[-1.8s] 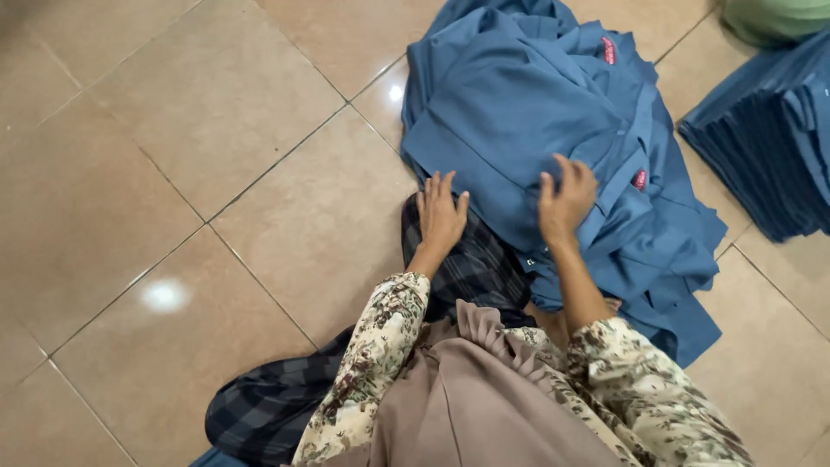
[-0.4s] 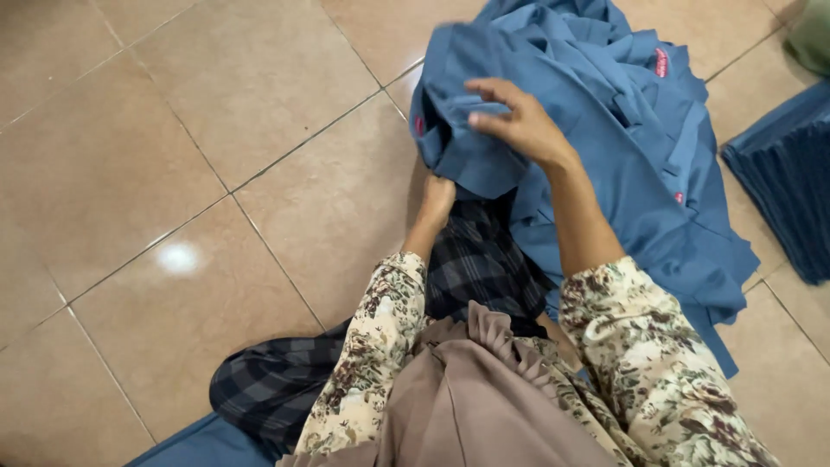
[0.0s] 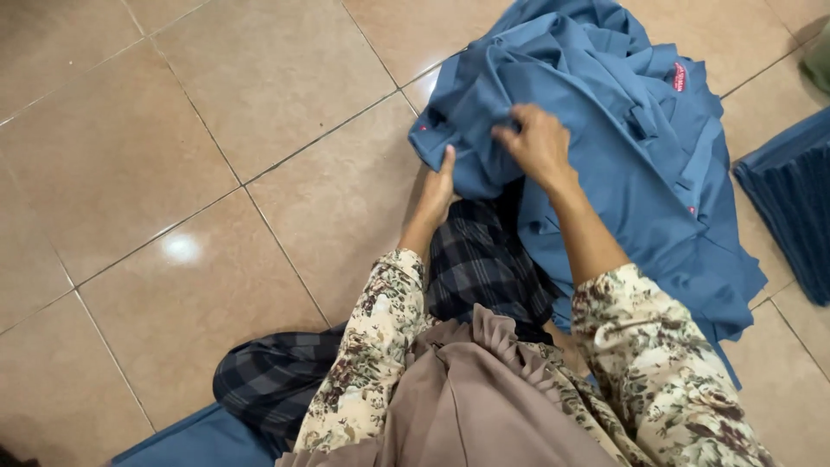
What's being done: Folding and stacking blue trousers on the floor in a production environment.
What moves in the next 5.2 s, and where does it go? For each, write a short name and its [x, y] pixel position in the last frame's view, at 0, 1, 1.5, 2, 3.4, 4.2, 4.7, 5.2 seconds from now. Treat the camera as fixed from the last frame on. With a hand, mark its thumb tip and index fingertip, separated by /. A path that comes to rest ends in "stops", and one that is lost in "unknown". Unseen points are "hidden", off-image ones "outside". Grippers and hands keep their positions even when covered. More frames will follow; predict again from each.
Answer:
blue trousers: [564, 162] [483, 182] [434, 187] [388, 194] [340, 214] [298, 241] [295, 243] [293, 249]
left hand: [448, 150]/[454, 152] [262, 161]/[280, 182] [212, 207]/[239, 222] [149, 255]/[175, 265] [248, 260]/[267, 263] [190, 331]/[196, 339] [305, 273]/[319, 280] [336, 272]/[326, 267]
right hand: [498, 134]/[510, 120] [397, 209]/[397, 209] [358, 240]/[382, 229] [372, 236]/[378, 227] [357, 252]/[362, 249] [377, 244]/[382, 243] [381, 253]/[381, 253] [426, 187]/[451, 158]

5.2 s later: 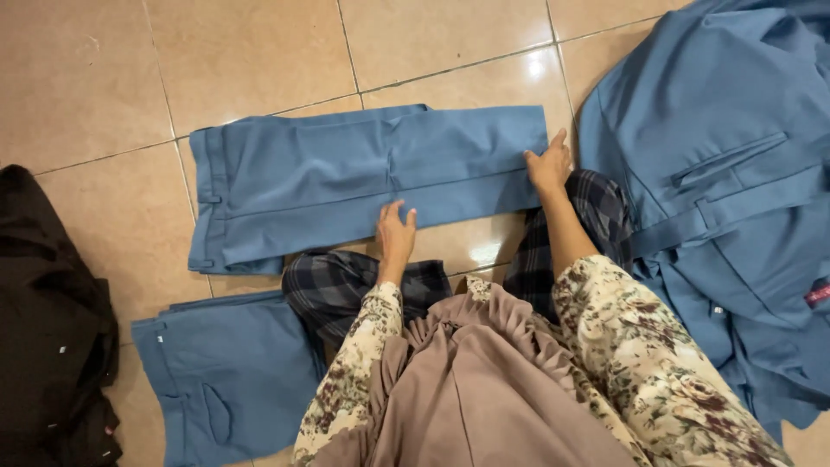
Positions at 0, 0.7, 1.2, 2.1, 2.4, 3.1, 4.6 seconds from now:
blue trousers: [376, 178] [365, 174] [363, 174] [368, 184] [368, 181] [370, 177] [355, 179]
left hand: [412, 213]/[402, 205] [396, 232]/[375, 214] [405, 229]/[379, 195] [361, 138]/[353, 127] [349, 130]/[347, 131] [377, 120]/[365, 96] [434, 211]/[381, 178]
right hand: [525, 154]/[563, 131] [414, 224]/[411, 188] [525, 140]/[536, 130] [528, 154]/[534, 130] [531, 151]/[537, 128] [528, 150]/[534, 126] [468, 148]/[470, 123]

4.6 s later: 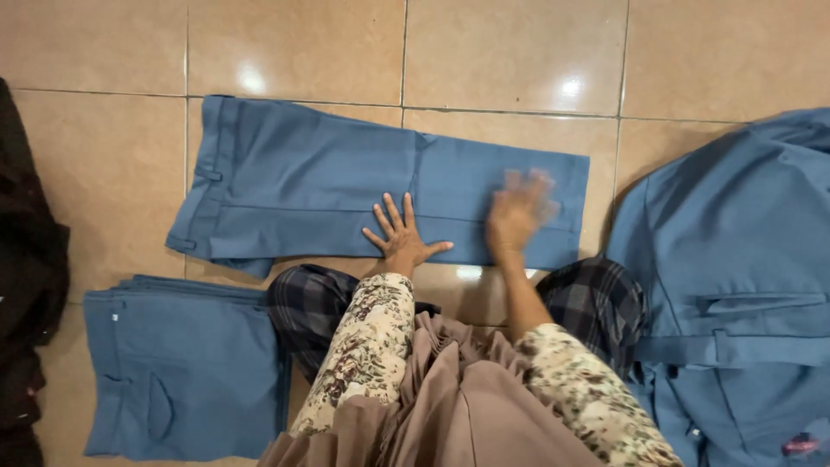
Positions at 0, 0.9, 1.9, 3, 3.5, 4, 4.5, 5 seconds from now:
blue trousers: [383, 191] [385, 188] [380, 178] [379, 187] [382, 183] [380, 184] [384, 181] [426, 194]
left hand: [449, 242]/[405, 196] [447, 247]/[405, 196] [450, 243]/[405, 192] [454, 243]/[406, 194] [453, 245]/[407, 195] [453, 244]/[406, 195] [419, 214]/[406, 192] [475, 224]/[467, 207]
right hand: [501, 193]/[511, 171] [434, 217]/[436, 190] [484, 164]/[487, 140] [523, 210]/[535, 189] [476, 185]/[477, 161] [562, 222]/[591, 205] [556, 216]/[575, 207] [645, 217]/[653, 202]

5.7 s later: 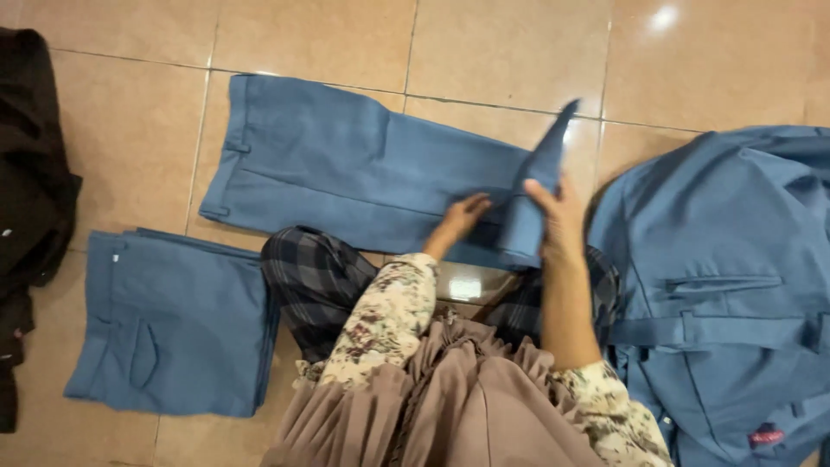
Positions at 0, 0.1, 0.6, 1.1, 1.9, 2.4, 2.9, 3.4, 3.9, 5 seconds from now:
blue trousers: [396, 171] [384, 169] [376, 166] [385, 163] [388, 169] [384, 165] [382, 161] [398, 157] [496, 177] [453, 179]
left hand: [487, 203]/[485, 197] [446, 186]/[446, 188] [402, 196]/[391, 186] [447, 226]/[416, 180] [454, 225]/[418, 181] [454, 225]/[418, 179] [451, 219]/[418, 176] [420, 214]/[413, 191] [484, 248]/[496, 219] [397, 192]/[389, 185]
right hand: [529, 184]/[556, 164] [479, 182]/[507, 162] [460, 199]/[465, 186] [458, 209]/[464, 185] [510, 165]/[526, 142] [503, 199]/[518, 179] [534, 216]/[551, 207] [558, 198]/[569, 180] [644, 193]/[660, 163] [416, 197]/[422, 175]

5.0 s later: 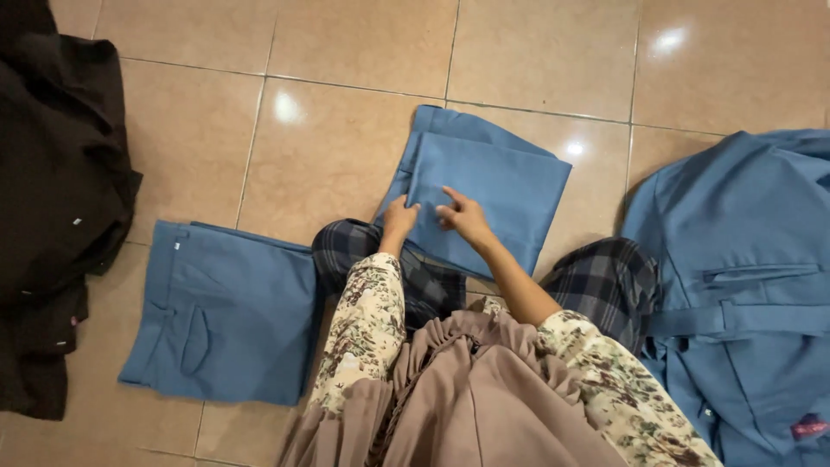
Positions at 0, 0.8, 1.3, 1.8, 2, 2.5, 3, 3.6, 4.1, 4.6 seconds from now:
left hand: [421, 205]/[413, 198] [411, 224]/[398, 200] [461, 255]/[435, 207] [470, 263]/[429, 209] [471, 265]/[429, 212] [476, 266]/[432, 212] [475, 265]/[433, 212] [475, 264]/[434, 209] [474, 265]/[431, 209] [469, 263]/[426, 209]
right hand: [440, 209]/[446, 188] [550, 210]/[574, 188] [452, 223]/[455, 199] [540, 188]/[560, 170] [453, 197]/[460, 171] [528, 151]/[533, 132] [525, 127]/[540, 143] [508, 146]/[516, 125] [558, 194]/[581, 179] [545, 217]/[574, 204]

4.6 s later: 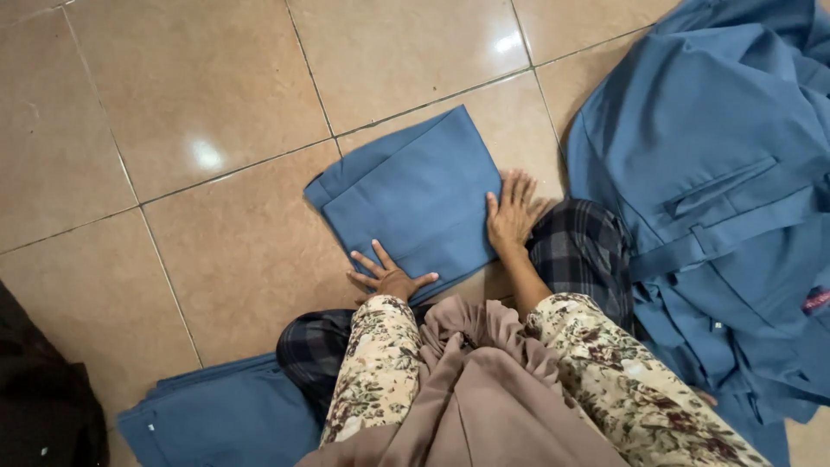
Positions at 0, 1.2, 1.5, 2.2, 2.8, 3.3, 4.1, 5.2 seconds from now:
blue trousers: [410, 204] [412, 212] [405, 225] [388, 248] [412, 200] [416, 200] [414, 219] [429, 218]
left hand: [435, 273]/[373, 242] [382, 260]/[354, 260] [379, 271]/[364, 274] [393, 233]/[364, 229] [409, 257]/[440, 270] [375, 248]/[366, 253] [430, 270]/[413, 246] [384, 239]/[359, 239]
right hand: [485, 197]/[506, 173] [457, 276]/[461, 225] [459, 285]/[455, 228] [452, 269]/[453, 260] [460, 245]/[469, 234] [482, 236]/[480, 238] [450, 259]/[456, 230] [481, 232]/[500, 218]

